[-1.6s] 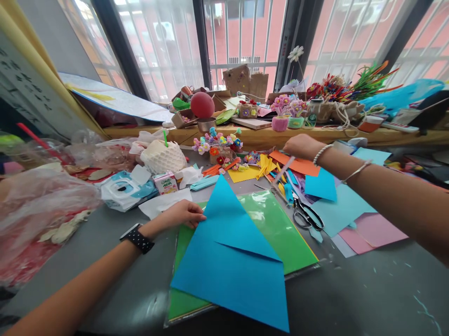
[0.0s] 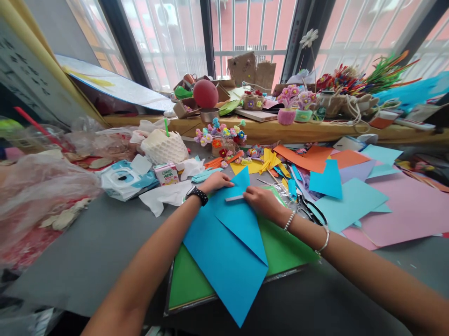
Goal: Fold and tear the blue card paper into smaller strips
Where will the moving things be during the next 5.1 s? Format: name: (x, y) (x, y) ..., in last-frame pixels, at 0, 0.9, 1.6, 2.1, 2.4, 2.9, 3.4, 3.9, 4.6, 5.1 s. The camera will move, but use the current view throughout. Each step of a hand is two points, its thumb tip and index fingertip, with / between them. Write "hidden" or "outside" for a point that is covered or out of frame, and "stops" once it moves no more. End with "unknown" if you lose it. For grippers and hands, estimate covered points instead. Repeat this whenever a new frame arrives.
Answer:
large blue card paper: (228, 243) (235, 242) (235, 241) (233, 240) (233, 239) (227, 245) (213, 259) (215, 252) stops
small pink patterned ruler: (244, 196) (253, 196) (268, 218) (285, 243) (288, 249) (298, 261) (288, 236) (270, 245) (276, 245) (295, 211)
left hand: (236, 186)/(230, 189) (235, 176)/(232, 181) (234, 176)/(232, 181) (234, 176)/(232, 182) (234, 175)/(232, 182) (238, 175)/(233, 180) (259, 199)/(255, 195) (252, 273)/(252, 227) (252, 270)/(248, 221) (252, 270)/(249, 221)
right hand: (249, 198)/(248, 200) (257, 197)/(257, 200) (273, 220)/(273, 224) (286, 246)/(286, 252) (291, 258)/(288, 262) (307, 260)/(298, 261) (292, 239)/(289, 239) (269, 244)/(271, 247) (270, 238)/(277, 243) (284, 205)/(291, 211)

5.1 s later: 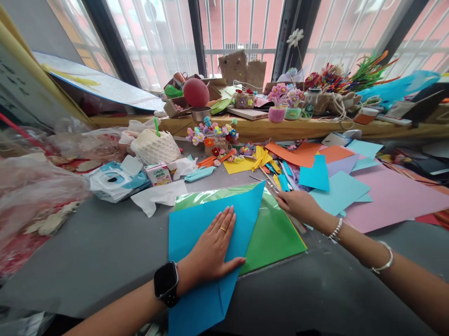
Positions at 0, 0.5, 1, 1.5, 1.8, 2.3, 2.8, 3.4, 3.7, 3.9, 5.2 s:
large blue card paper: (206, 245) (206, 245) (206, 245) (206, 245) (206, 245) (209, 250) (213, 252) (243, 256) (249, 255) (250, 254) (254, 245)
small pink patterned ruler: (284, 204) (268, 231) (278, 212) (285, 201) (275, 219) (280, 176) (267, 182) stops
right hand: (275, 199)/(281, 205) (260, 221)/(267, 227) (269, 202)/(274, 209) (277, 189)/(280, 197) (264, 212)/(269, 216) (283, 171)/(286, 174) (259, 194)/(264, 201) (255, 179)/(258, 186) (254, 189)/(257, 194) (254, 187)/(257, 193) (269, 205)/(274, 209)

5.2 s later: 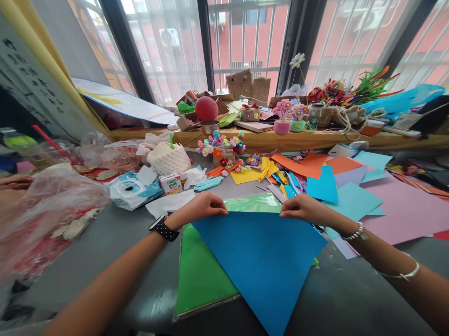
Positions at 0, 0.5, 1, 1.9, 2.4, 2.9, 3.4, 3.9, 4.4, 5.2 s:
large blue card paper: (265, 257) (276, 251) (282, 249) (260, 251) (271, 242) (280, 235) (278, 238) (264, 259) (246, 259) (246, 249)
left hand: (229, 214)/(226, 215) (204, 209)/(201, 214) (196, 196)/(193, 203) (241, 218)/(236, 221) (227, 216)/(221, 216) (217, 198)/(212, 206) (212, 191)/(212, 190) (235, 223)/(236, 213) (228, 230)/(220, 235) (225, 224)/(218, 228)
right hand: (278, 217)/(283, 221) (294, 211)/(299, 216) (300, 212)/(305, 218) (296, 198)/(297, 204) (280, 205)/(282, 207) (294, 204)/(295, 208) (293, 208)/(295, 212) (265, 214)/(266, 217) (272, 194)/(277, 192) unknown

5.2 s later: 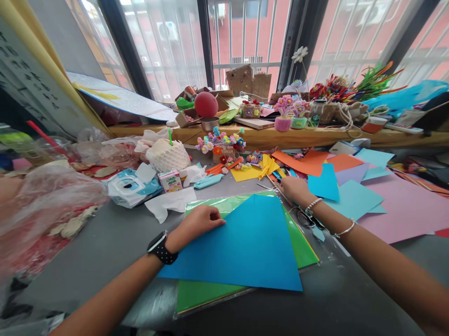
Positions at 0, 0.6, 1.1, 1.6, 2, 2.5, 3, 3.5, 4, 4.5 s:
large blue card paper: (244, 247) (244, 247) (244, 247) (244, 247) (244, 247) (252, 247) (250, 247) (257, 247) stops
small pink patterned ruler: (278, 184) (277, 177) (261, 197) (258, 200) (255, 221) stops
left hand: (226, 221)/(218, 226) (242, 206)/(239, 207) (256, 207)/(253, 211) (246, 214)/(243, 211) (242, 191)/(232, 201) (258, 222)/(248, 201) (259, 230)/(255, 204) stops

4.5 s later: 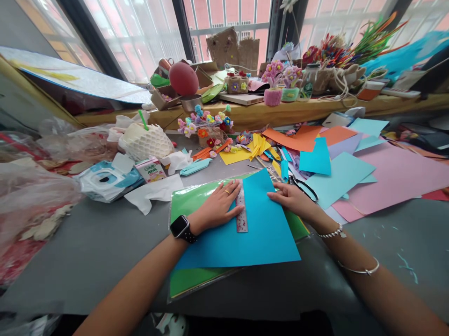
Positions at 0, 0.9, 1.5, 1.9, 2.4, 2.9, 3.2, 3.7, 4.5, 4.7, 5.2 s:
right hand: (267, 194)/(265, 188) (267, 194)/(266, 187) (268, 194)/(266, 187) (268, 195)/(265, 188) (267, 195)/(265, 188) (267, 195)/(265, 189) (267, 195)/(265, 190) (267, 196)/(264, 190) (267, 196)/(264, 190) (268, 194)/(266, 187) (256, 180)/(259, 185)

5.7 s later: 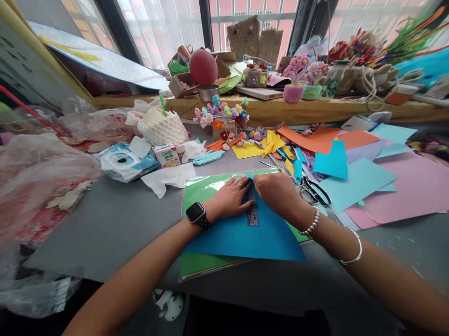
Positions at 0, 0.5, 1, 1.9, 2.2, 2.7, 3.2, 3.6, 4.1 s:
large blue card paper: (253, 230) (253, 228) (254, 228) (255, 206) stops
small pink patterned ruler: (253, 204) (253, 204) (252, 203) (252, 190) (251, 207) (254, 211) (256, 216) hidden hidden
left hand: (255, 204)/(253, 185) (258, 210)/(255, 182) (260, 218)/(254, 190) (261, 201)/(254, 174) (257, 212)/(256, 186) unknown
right hand: (257, 182)/(259, 188) (271, 190)/(272, 195) (276, 213)/(284, 210) (282, 190)/(295, 197) (283, 193)/(292, 200) (283, 192)/(288, 199) (284, 192)/(288, 199) (283, 192)/(286, 198) (282, 195)/(295, 202)

